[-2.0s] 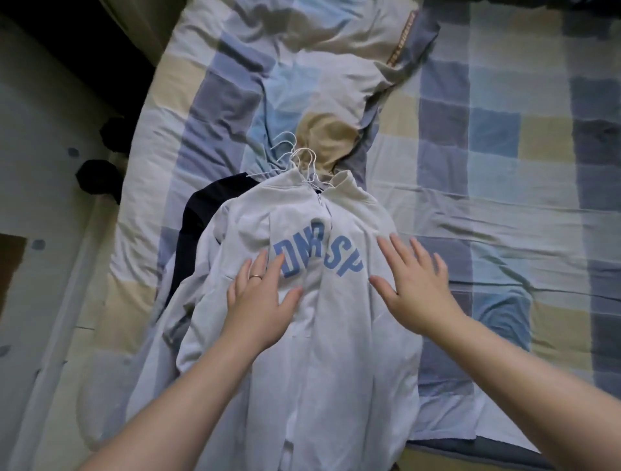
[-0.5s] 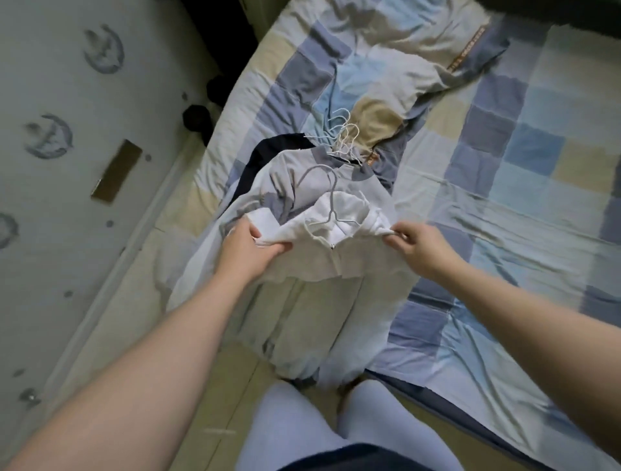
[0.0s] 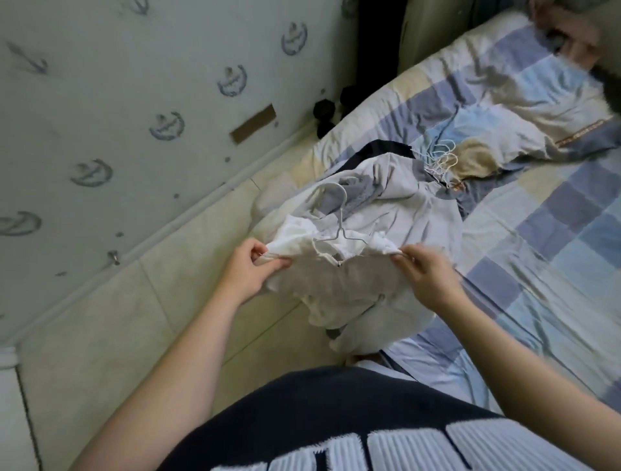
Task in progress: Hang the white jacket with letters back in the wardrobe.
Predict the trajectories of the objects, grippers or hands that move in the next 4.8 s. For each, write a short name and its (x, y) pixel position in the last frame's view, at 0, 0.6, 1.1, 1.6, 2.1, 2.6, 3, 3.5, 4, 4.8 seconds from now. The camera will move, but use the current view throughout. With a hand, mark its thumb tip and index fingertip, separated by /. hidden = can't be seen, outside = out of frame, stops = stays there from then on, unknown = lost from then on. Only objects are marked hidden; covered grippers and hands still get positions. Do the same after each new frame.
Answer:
white zip jacket with blue letters: (340, 286) (176, 465) outside outside hidden hidden hidden hidden hidden hidden
left hand: (289, 263)/(268, 260) (79, 468)/(54, 468) outside unknown
right hand: (394, 255)/(394, 262) (228, 442)/(227, 436) outside unknown

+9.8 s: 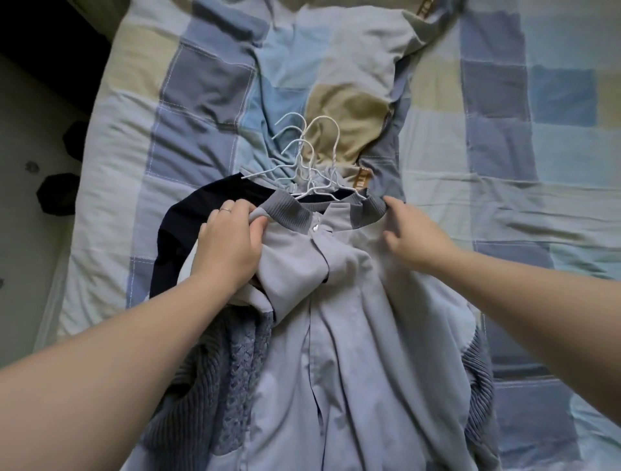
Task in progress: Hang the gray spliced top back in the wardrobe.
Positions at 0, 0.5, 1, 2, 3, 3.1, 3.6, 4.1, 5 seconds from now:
gray spliced jacket with knit sleeves: (325, 340) (359, 470) hidden hidden hidden hidden hidden hidden hidden
left hand: (259, 216)/(251, 219) (216, 344)/(213, 370) unknown
right hand: (386, 232)/(384, 202) (478, 297)/(493, 318) unknown

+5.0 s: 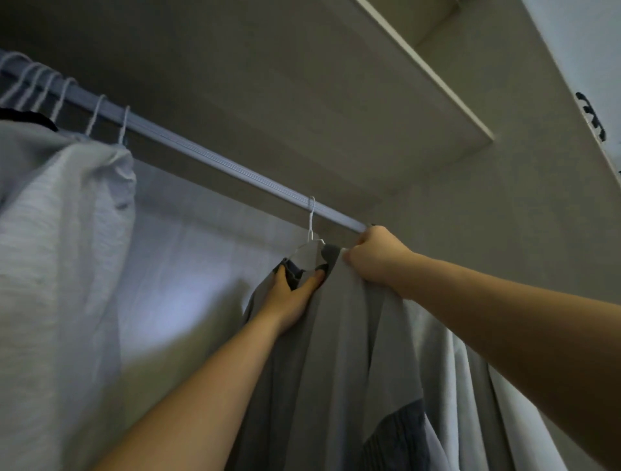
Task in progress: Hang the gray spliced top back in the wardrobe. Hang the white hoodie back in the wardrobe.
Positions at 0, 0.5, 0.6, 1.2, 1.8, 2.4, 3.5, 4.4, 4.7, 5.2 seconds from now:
gray spliced jacket with knit sleeves: (340, 374) (362, 380) (369, 379) (398, 389) outside stops
left hand: (323, 267)/(293, 261) (334, 279)/(305, 253) (343, 282)/(316, 255) (374, 291)/(349, 274) (407, 353)/(379, 309) unknown
right hand: (344, 250)/(354, 251) (349, 291)/(348, 246) (357, 302)/(359, 252) (380, 330)/(390, 267) (443, 389)/(437, 331) unknown

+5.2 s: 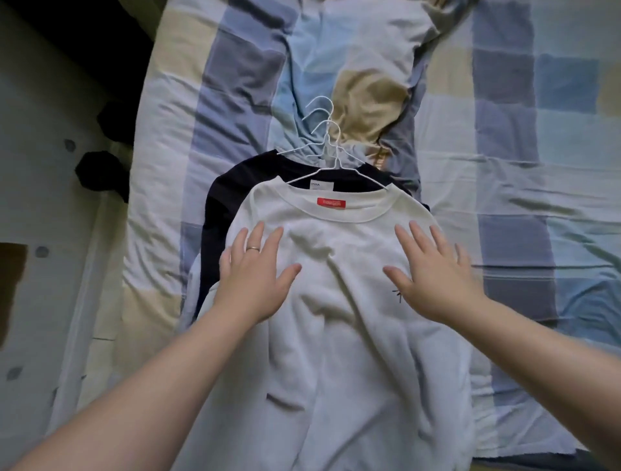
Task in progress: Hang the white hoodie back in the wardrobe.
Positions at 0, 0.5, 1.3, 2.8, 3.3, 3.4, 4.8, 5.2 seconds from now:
white crewneck sweatshirt: (335, 335) (333, 308) (362, 399) hidden hidden hidden hidden hidden
left hand: (296, 260)/(278, 225) (278, 197)/(266, 167) (210, 346)/(210, 362) unknown
right hand: (387, 262)/(399, 222) (379, 208)/(392, 180) (510, 256)/(527, 277) unknown

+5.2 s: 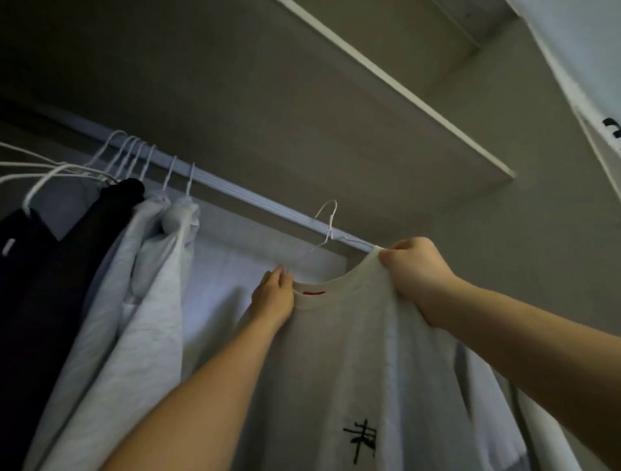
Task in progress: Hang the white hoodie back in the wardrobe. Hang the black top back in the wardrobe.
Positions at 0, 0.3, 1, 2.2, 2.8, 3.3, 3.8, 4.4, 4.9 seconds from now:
white crewneck sweatshirt: (349, 379) (339, 374) (385, 389) outside outside hidden hidden hidden hidden
left hand: (284, 270)/(279, 264) (299, 279)/(285, 271) (343, 293)/(333, 277) (431, 359)/(411, 323) unknown
right hand: (386, 257)/(380, 269) (368, 274)/(362, 283) (363, 326)/(374, 270) (470, 395)/(470, 333) unknown

